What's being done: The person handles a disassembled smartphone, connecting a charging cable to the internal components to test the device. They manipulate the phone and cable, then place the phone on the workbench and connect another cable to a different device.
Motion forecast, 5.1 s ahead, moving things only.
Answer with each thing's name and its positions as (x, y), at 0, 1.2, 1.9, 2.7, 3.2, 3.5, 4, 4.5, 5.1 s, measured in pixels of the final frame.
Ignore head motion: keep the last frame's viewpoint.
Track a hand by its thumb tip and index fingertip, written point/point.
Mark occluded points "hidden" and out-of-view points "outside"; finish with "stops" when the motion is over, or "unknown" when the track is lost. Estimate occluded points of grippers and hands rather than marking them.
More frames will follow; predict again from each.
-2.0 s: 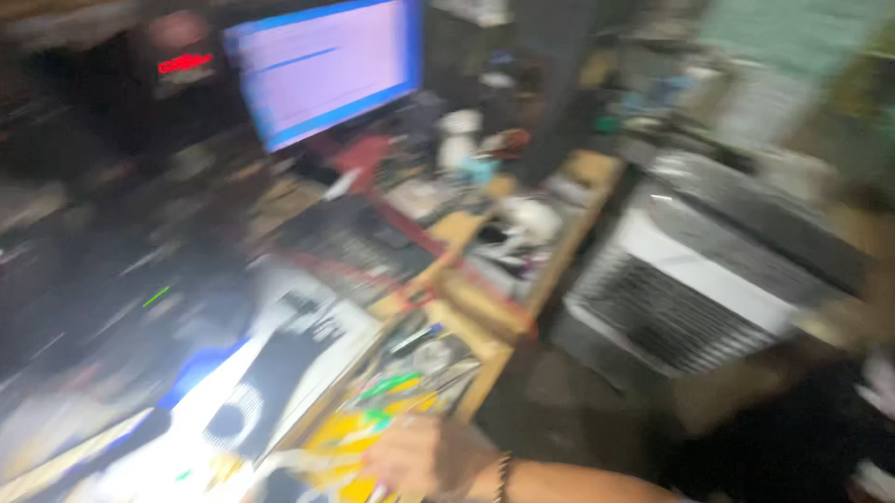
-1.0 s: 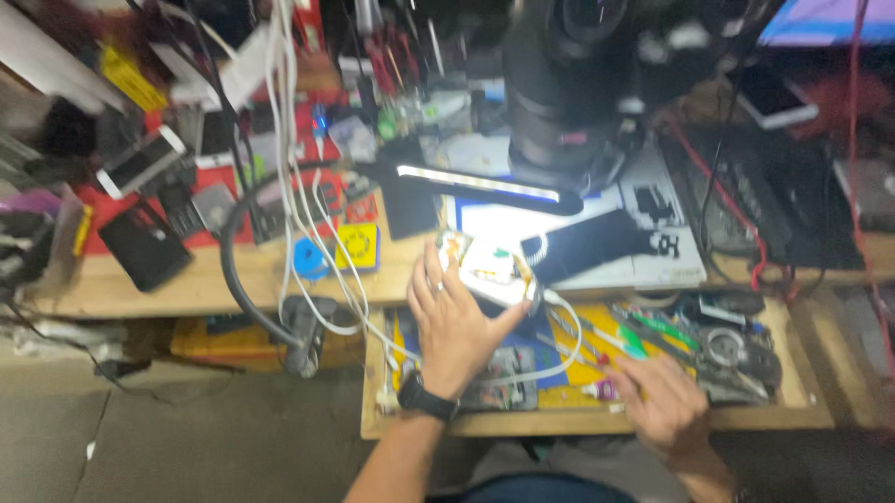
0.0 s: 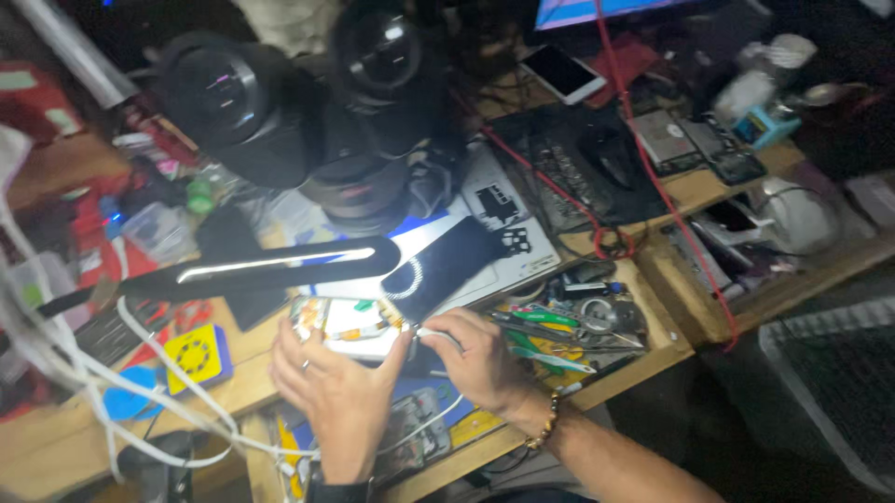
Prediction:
white charging cable: (431, 422) (426, 419) (456, 400) (455, 400) (456, 400) stops
left hand: (408, 339)/(291, 320) (399, 341)/(293, 325) (419, 329)/(318, 322) stops
right hand: (423, 337)/(425, 326) (423, 336)/(424, 328) (442, 328)/(440, 318) stops

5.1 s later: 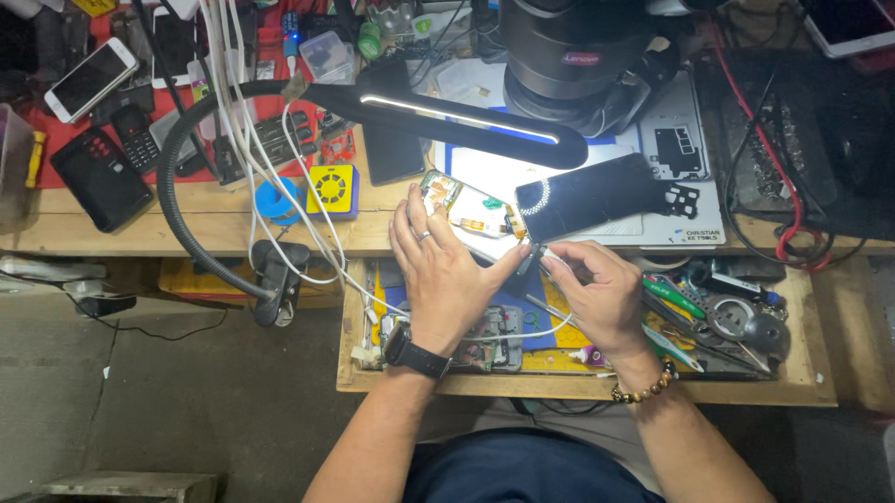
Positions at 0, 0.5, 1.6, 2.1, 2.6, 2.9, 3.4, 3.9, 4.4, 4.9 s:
left hand: (523, 249)/(433, 200) (522, 250)/(434, 202) (473, 258)/(421, 194) (467, 253)/(438, 204) stops

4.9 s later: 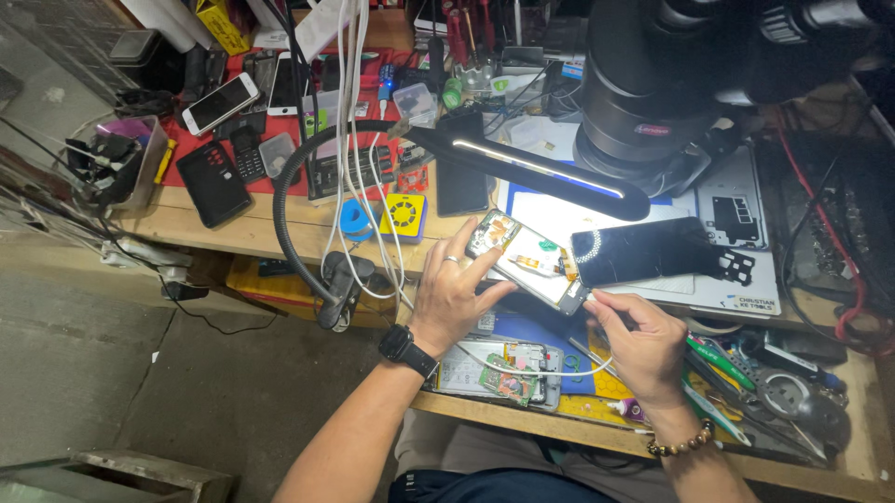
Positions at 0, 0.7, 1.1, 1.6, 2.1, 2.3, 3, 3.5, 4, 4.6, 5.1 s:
left hand: (510, 289)/(499, 248) (511, 288)/(496, 248) (511, 288)/(495, 249) (510, 287)/(495, 248) (510, 289)/(497, 245) (510, 289)/(497, 246) (526, 290)/(499, 243) (527, 289)/(501, 243) stops

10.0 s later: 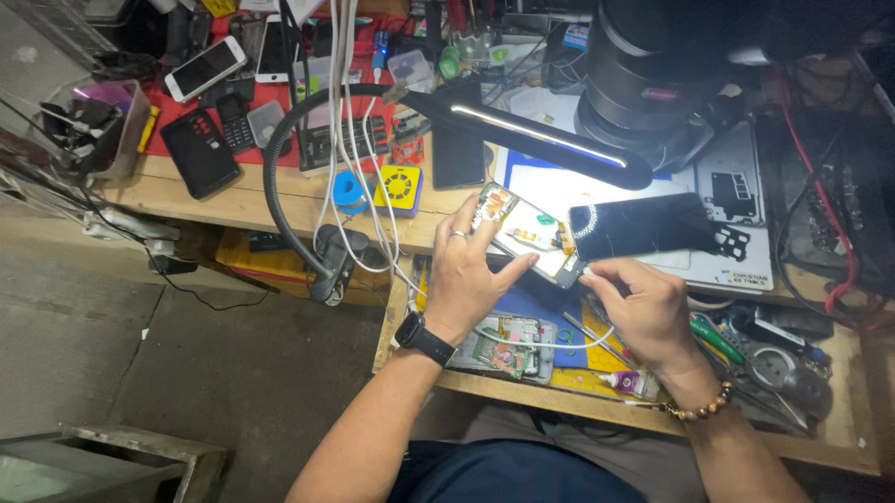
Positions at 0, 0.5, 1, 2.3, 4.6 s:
left hand: (532, 260)/(503, 214) (531, 259)/(499, 217) (531, 257)/(501, 212) (538, 259)/(480, 198) (522, 262)/(471, 201)
right hand: (589, 279)/(594, 266) (596, 279)/(593, 270) (599, 281)/(596, 271) (501, 209)/(494, 202) outside

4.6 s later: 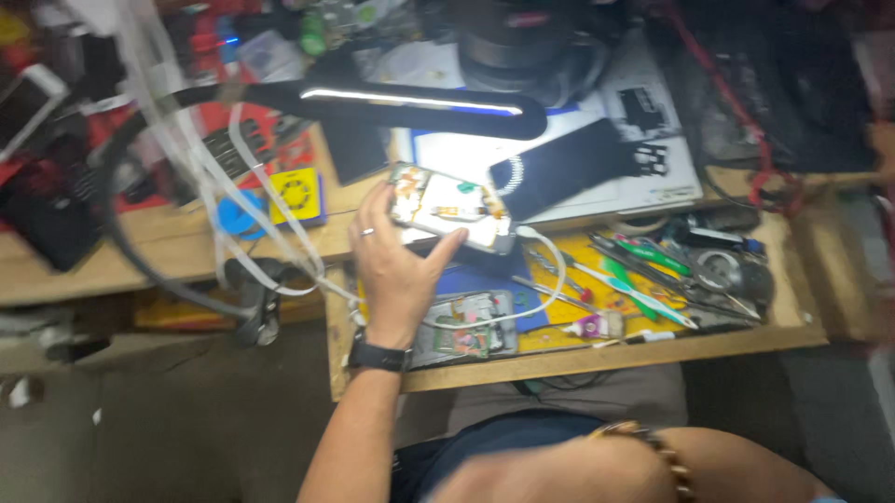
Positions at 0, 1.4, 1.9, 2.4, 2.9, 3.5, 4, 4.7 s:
white charging cable: (520, 316) (511, 316) (509, 318) (506, 320) (510, 322) (525, 356) stops
black phone display panel: (562, 168) (562, 168) (562, 168) (562, 168) (562, 168) (557, 176) (587, 198) (549, 295)
left hand: (459, 236)/(385, 188) (414, 202)/(418, 203) (417, 204)/(416, 196) (403, 194)/(404, 177) (475, 253)/(453, 214) (450, 240)/(451, 217) (500, 275)/(433, 196) (525, 278)/(526, 260)
right hand: outside (529, 248)/(538, 231) (529, 237)/(534, 229) (525, 239)/(531, 227) (534, 245)/(539, 233) (555, 220)/(523, 154) (569, 245)/(557, 155) (557, 316)/(576, 221)

